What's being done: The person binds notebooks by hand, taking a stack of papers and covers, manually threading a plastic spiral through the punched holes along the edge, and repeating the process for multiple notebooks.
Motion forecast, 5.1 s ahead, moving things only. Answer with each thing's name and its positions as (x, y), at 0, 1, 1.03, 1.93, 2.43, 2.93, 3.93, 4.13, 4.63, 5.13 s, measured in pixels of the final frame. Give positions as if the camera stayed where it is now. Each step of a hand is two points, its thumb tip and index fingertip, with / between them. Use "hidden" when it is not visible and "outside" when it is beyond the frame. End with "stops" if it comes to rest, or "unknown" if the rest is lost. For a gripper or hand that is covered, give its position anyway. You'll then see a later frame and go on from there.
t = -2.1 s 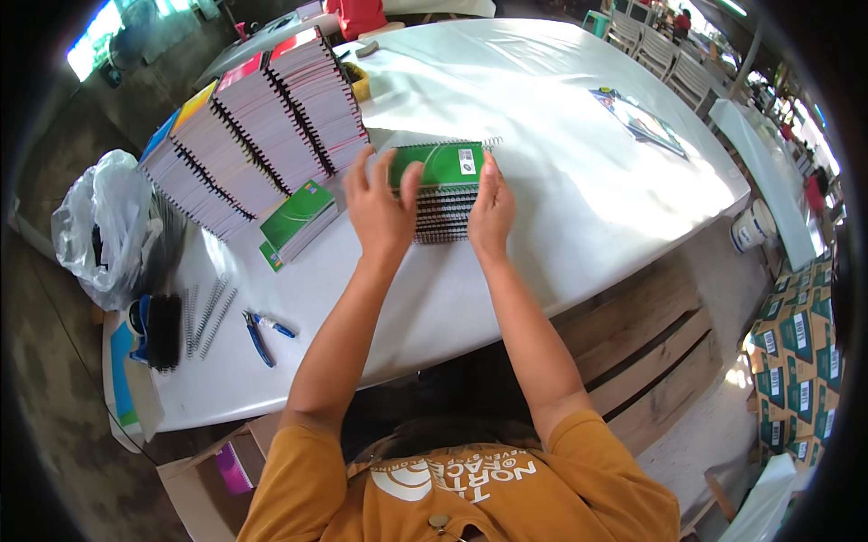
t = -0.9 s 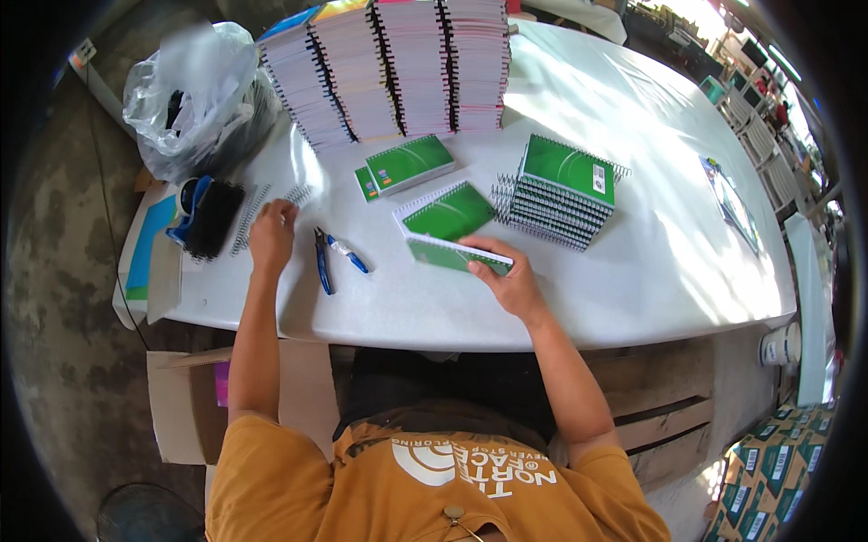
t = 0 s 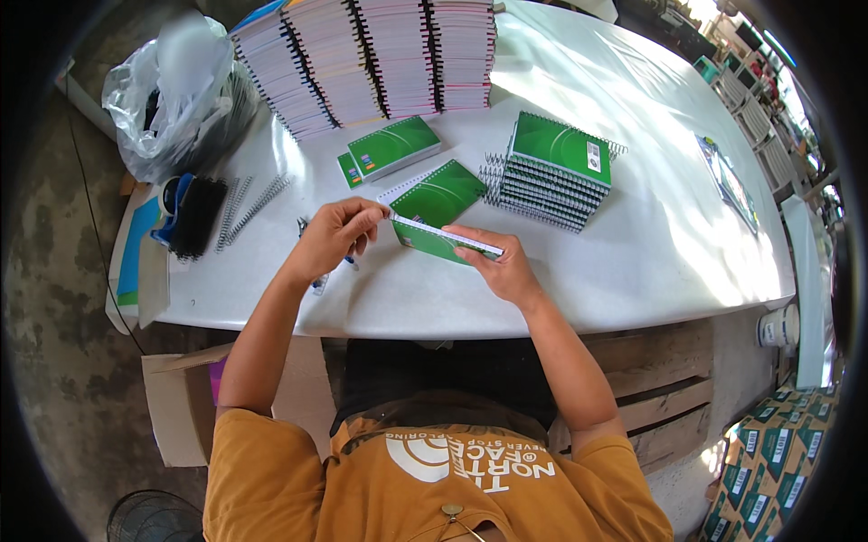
green-covered notebook: (441, 241) (420, 311) (420, 306) (418, 297) (431, 297) (435, 285) (568, 139) stops
green-covered notebook: (439, 194) (439, 194) (439, 194) (439, 194) (439, 194) (439, 194) (439, 194) (439, 194) (451, 193) (465, 323)
spiral binding coil: (346, 247) (345, 281) (344, 268) (397, 280) (381, 276) (405, 272) (561, 142) (553, 163) stops
left hand: (378, 210)/(383, 226) (419, 338)/(365, 257) (420, 355)/(382, 279) (446, 373)/(430, 292) (465, 314)/(443, 239) (455, 302)/(467, 283) (514, 156)/(521, 132) (534, 144)/(526, 129) (436, 205)/(428, 175) (413, 328)/(403, 267)
right hand: (456, 254)/(446, 231) (432, 321)/(414, 296) (435, 320)/(418, 294) (427, 315)/(421, 280) (428, 314)/(417, 285) (430, 299)/(424, 279) (606, 174)/(612, 161) (615, 176)/(622, 157) (554, 265)/(543, 248) (470, 330)/(455, 324)

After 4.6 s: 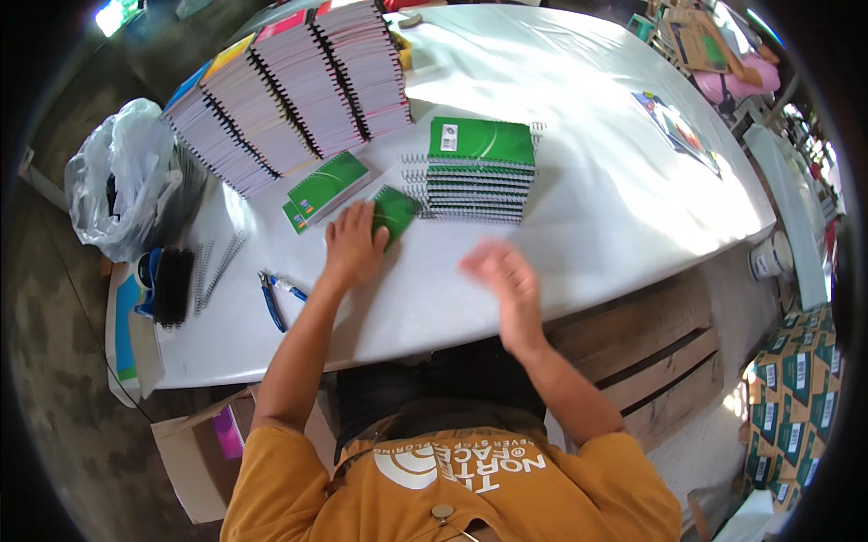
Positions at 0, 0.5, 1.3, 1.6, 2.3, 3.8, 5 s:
green-covered notebook: (388, 217) (426, 335) (369, 261) (372, 265) (374, 261) (376, 258) (372, 265)
spiral binding coil: hidden hidden (199, 267) (199, 267) (214, 260) (274, 293) (284, 283)
left hand: (383, 230)/(370, 204) (378, 350)/(356, 296) (351, 278)/(337, 260) (353, 287)/(338, 262) (237, 255)/(232, 247) (313, 252)/(324, 258) (315, 248)/(314, 262)
right hand: (496, 263)/(485, 249) (433, 342)/(420, 339) (399, 246)/(395, 209) (388, 268)/(389, 242) (388, 266)/(374, 239) (388, 269)/(373, 251) (390, 268)/(370, 250)

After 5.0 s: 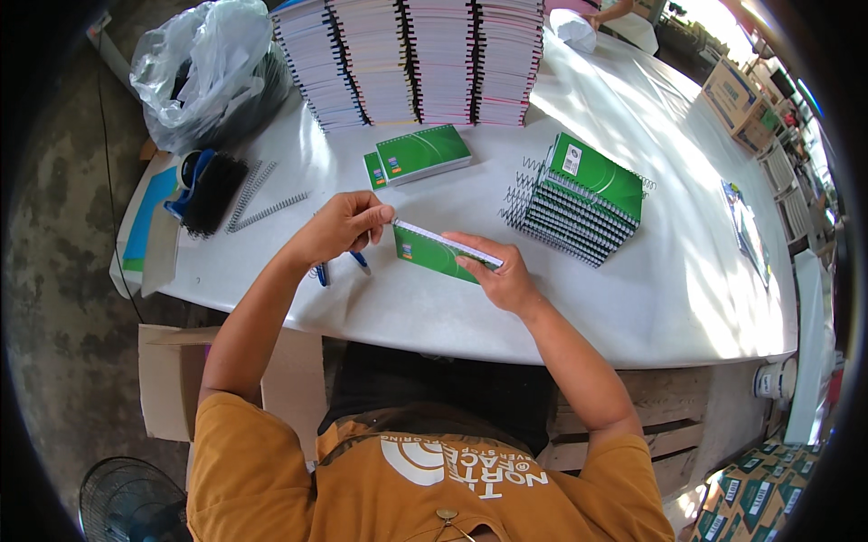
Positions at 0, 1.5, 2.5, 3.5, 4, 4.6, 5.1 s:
green-covered notebook: (442, 252) (441, 290) (448, 282) (426, 323) (430, 286) (432, 290) (443, 286)
spiral binding coil: (353, 241) (367, 269) (370, 253) (385, 291) (426, 275) hidden hidden
left hand: (391, 213)/(382, 227) (381, 261)/(382, 256) (392, 262)/(396, 241) (427, 368)/(406, 288) (450, 368)/(461, 313) (452, 307)/(458, 294) (465, 310)/(474, 295)
right hand: (460, 262)/(446, 236) (457, 296)/(448, 277) (461, 292)/(454, 270) (439, 327)/(431, 291) (445, 313)/(458, 264) (418, 297)/(441, 257) (429, 296)/(449, 260)

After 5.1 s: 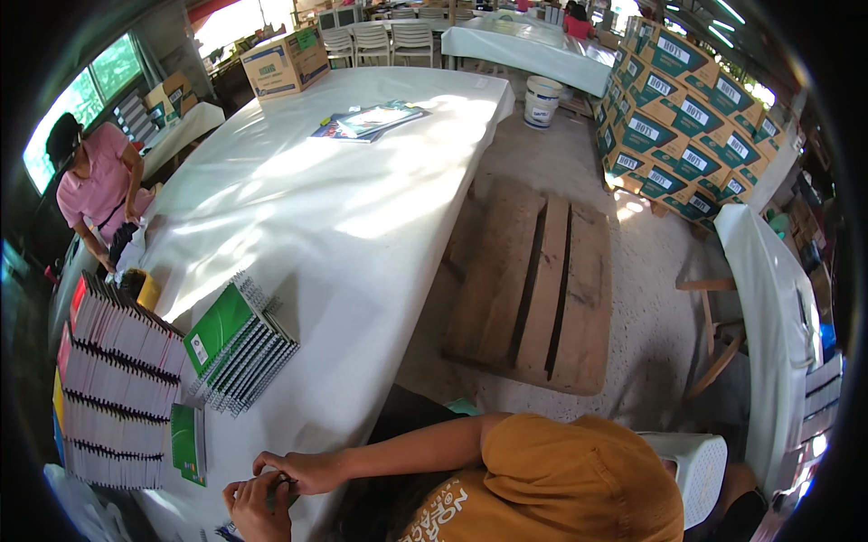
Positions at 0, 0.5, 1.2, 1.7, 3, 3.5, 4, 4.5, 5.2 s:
green-covered notebook: (275, 485) (280, 483) (308, 481) (219, 379) (213, 333) stops
green-covered notebook: (186, 439) (186, 439) (186, 439) (186, 439) (305, 463) (273, 454) (277, 458) (278, 463) (274, 475)
spiral binding coil: hidden hidden hidden (217, 333) (211, 303) stops
spiral binding coil: outside outside outside outside outside (220, 520) (240, 517) (248, 536) (247, 495)
left hand: (286, 487)/(277, 476) (286, 485)/(279, 477) (306, 471)/(292, 469) (219, 431)/(173, 423) (281, 506)/(269, 481) (215, 513)/(216, 509) (232, 493)/(239, 496) (242, 498)/(247, 489) (251, 508)/(226, 490)
right hand: (283, 496)/(258, 472) (289, 493)/(262, 468) (303, 480)/(272, 449) (253, 369)/(250, 338) (270, 441)/(262, 448) (274, 454)/(259, 449) (280, 459)/(263, 457) (283, 463)/(264, 461) (284, 472)/(260, 473)

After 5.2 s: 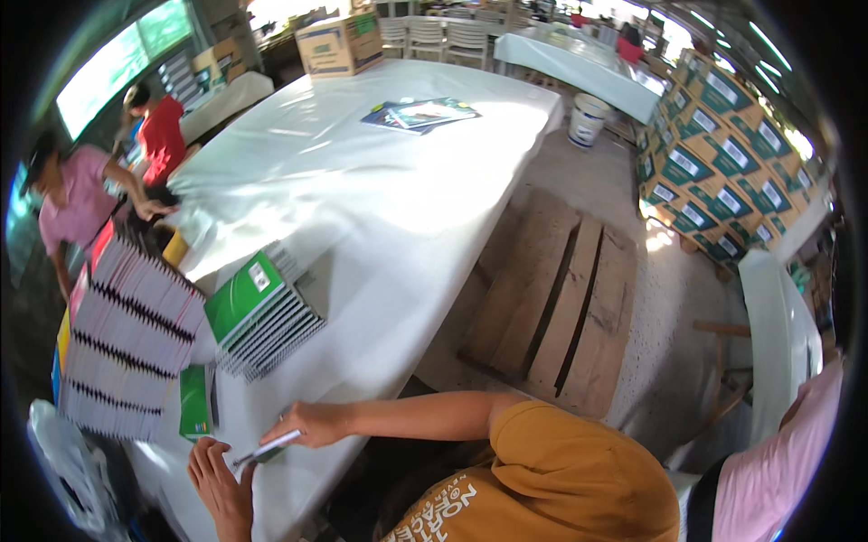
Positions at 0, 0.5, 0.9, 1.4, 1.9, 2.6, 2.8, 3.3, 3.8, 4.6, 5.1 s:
green-covered notebook: (275, 446) (282, 459) (281, 484) (283, 473) (297, 445) (292, 442) (272, 458) (243, 291) (245, 289) (252, 287) (252, 287)
green-covered notebook: (197, 400) (197, 400) (197, 400) (197, 400) (197, 400) (197, 400) (197, 400) (197, 400) (197, 400) (207, 415) (207, 413)
spiral binding coil: (244, 461) (241, 478) (233, 491) (248, 478) (256, 468) (255, 468) (252, 441) (250, 377) (255, 310) stops
left hand: (246, 474)/(224, 453) (261, 474)/(224, 456) (282, 494)/(238, 495) (344, 496)/(264, 480) (300, 458)/(281, 437) (294, 450)/(288, 439) (281, 452)/(269, 441) (219, 328)/(205, 320) (209, 317)/(216, 322) (222, 446)/(207, 430) (199, 434)/(208, 433)
right hand: (289, 444)/(263, 442) (296, 459)/(268, 454) (311, 483)/(276, 480) (306, 482)/(273, 473) (298, 454)/(279, 450) (297, 454)/(294, 451) (288, 455)/(262, 446) (267, 279)/(267, 244) (264, 264)/(278, 245) (267, 384)/(263, 405) (227, 376)/(233, 420)

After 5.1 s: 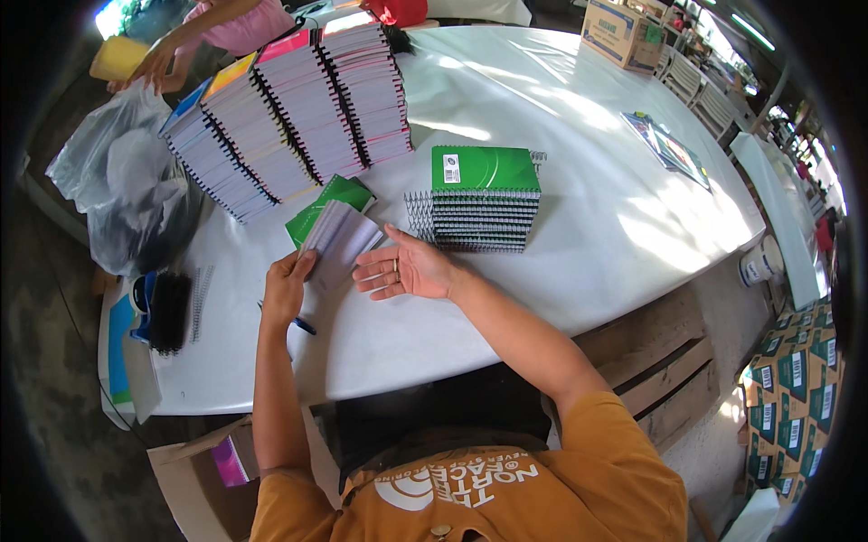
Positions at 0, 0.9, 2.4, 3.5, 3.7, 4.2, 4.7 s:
green-covered notebook: (336, 240) (320, 240) (307, 242) (311, 237) (338, 244) (346, 304) (348, 326)
left hand: (309, 251)/(314, 256) (303, 256)/(309, 264) (291, 257)/(300, 256) (299, 256)/(305, 253) (322, 263)/(319, 244) (336, 322)/(317, 296) (206, 301)/(191, 299)
right hand: (391, 223)/(358, 263) (354, 220)/(360, 226) (344, 231)/(354, 232) (341, 205)/(344, 200) (340, 209)/(345, 203) (367, 309)/(365, 291) (365, 333)/(355, 318)

